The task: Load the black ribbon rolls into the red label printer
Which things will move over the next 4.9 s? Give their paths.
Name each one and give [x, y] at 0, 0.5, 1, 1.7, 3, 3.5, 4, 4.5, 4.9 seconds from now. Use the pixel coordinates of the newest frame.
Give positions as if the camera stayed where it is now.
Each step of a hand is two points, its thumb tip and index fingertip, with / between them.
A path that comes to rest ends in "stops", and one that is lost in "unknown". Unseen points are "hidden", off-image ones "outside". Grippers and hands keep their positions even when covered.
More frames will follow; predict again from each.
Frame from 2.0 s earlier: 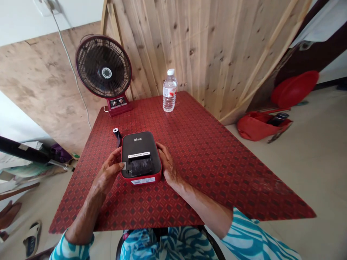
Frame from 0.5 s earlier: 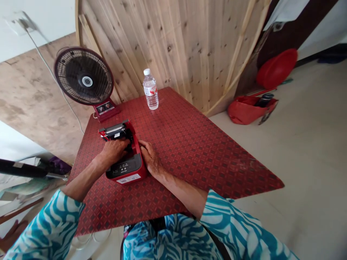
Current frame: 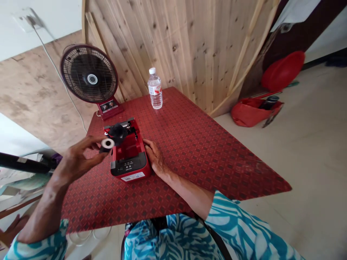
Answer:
black ribbon roll: [107, 146] [97, 157] stops
black ribbon roll: [107, 135] [107, 135] [107, 135] [87, 137] [129, 152] stops
left hand: [107, 153]/[107, 141] [102, 158]/[97, 154] [106, 140]/[104, 137] [89, 140]/[88, 137] [125, 159]/[125, 154] [125, 172]/[129, 170] [126, 177]/[129, 170] [119, 169]/[121, 159] [119, 169]/[122, 159]
right hand: [146, 146]/[141, 141] [147, 146]/[142, 141] [147, 146]/[142, 141] [147, 145]/[142, 140] [146, 145]/[141, 140] [142, 126]/[138, 122] [141, 142]/[137, 144] [143, 145]/[140, 137] [147, 146]/[144, 138]

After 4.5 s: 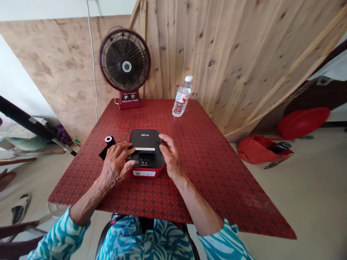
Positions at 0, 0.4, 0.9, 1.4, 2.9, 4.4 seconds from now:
left hand: [133, 160]/[136, 151] [133, 160]/[137, 151] [136, 152]/[138, 142] [130, 152]/[133, 138] [132, 157]/[135, 141] [148, 146]/[149, 142]

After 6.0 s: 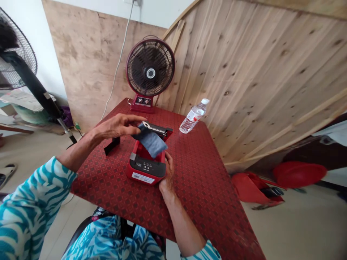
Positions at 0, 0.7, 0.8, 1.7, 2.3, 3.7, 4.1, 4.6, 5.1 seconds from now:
black ribbon roll: [115, 140] [115, 140] [115, 140] [126, 139] [148, 150] stops
black ribbon roll: [144, 129] [134, 129] stops
left hand: [140, 132]/[148, 124] [132, 133]/[134, 131] [132, 132]/[134, 130] [125, 143]/[130, 137] [146, 155]/[150, 156] [143, 176]/[148, 171] [141, 178]/[146, 170] [138, 160]/[141, 153] [135, 153]/[140, 152]
right hand: [165, 158]/[162, 152] [164, 158]/[163, 152] [165, 158]/[163, 152] [165, 157]/[162, 151] [164, 157]/[162, 150] [179, 133]/[171, 129] [168, 156]/[163, 156] [167, 157]/[168, 149] [166, 160]/[164, 153]

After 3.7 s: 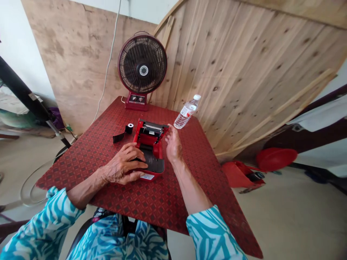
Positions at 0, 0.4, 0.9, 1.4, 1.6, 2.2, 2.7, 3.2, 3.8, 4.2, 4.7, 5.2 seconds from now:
red and black label printer: [148, 152] [143, 155] [146, 145] [142, 149] [145, 151] [148, 152] [143, 148] [145, 150] [143, 154] [143, 149] [148, 153] [157, 159]
left hand: [143, 174]/[148, 169] [142, 176]/[146, 168] [137, 159]/[140, 152] [134, 153]/[138, 151] [135, 153]/[137, 147] [132, 153]/[135, 139] [132, 155]/[137, 139] [133, 155]/[137, 140] [132, 155]/[136, 141] [133, 155]/[137, 141] [132, 154]/[136, 140] [147, 150]/[149, 151]
right hand: [175, 130]/[167, 126] [166, 153]/[161, 153] [164, 154]/[165, 146] [164, 156]/[161, 150] stops

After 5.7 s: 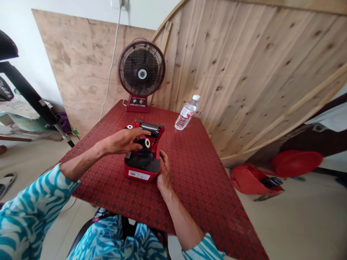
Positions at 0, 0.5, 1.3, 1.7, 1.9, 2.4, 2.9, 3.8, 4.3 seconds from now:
black ribbon roll: [144, 144] [113, 122] hidden hidden hidden [118, 127] stops
black ribbon roll: [129, 128] [129, 128] [129, 129] [127, 130] [122, 133] [131, 147] [146, 157] [136, 159] [136, 145]
left hand: [140, 147]/[150, 136] [114, 125]/[113, 119] [131, 132]/[135, 127] [127, 128]/[130, 125] [119, 127]/[123, 126] [128, 141]/[130, 138] [137, 148]/[142, 147] [133, 166]/[137, 158] [131, 153]/[136, 142]
right hand: [160, 156]/[158, 150] [160, 156]/[159, 150] [160, 157]/[160, 151] [161, 156]/[159, 150] [160, 155]/[159, 150] [167, 154]/[166, 148] [151, 166]/[148, 152] [144, 170]/[139, 160] [158, 158]/[159, 144]

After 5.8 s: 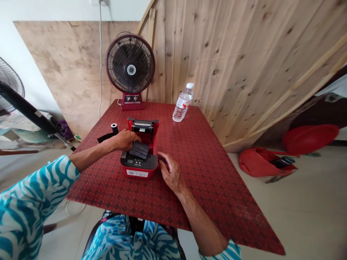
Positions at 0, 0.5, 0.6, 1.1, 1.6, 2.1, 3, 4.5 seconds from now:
left hand: [133, 146]/[140, 148] [136, 145]/[137, 148] [135, 146]/[136, 148] [140, 152]/[140, 152] [138, 172]/[140, 172] [134, 175]/[141, 175] [127, 161]/[131, 149] [125, 157]/[131, 143]
right hand: [161, 161]/[155, 154] [160, 161]/[155, 153] [161, 161]/[155, 153] [161, 161]/[155, 153] [164, 159]/[161, 152] [163, 124]/[160, 119] [156, 152]/[155, 143] [160, 154]/[158, 148]

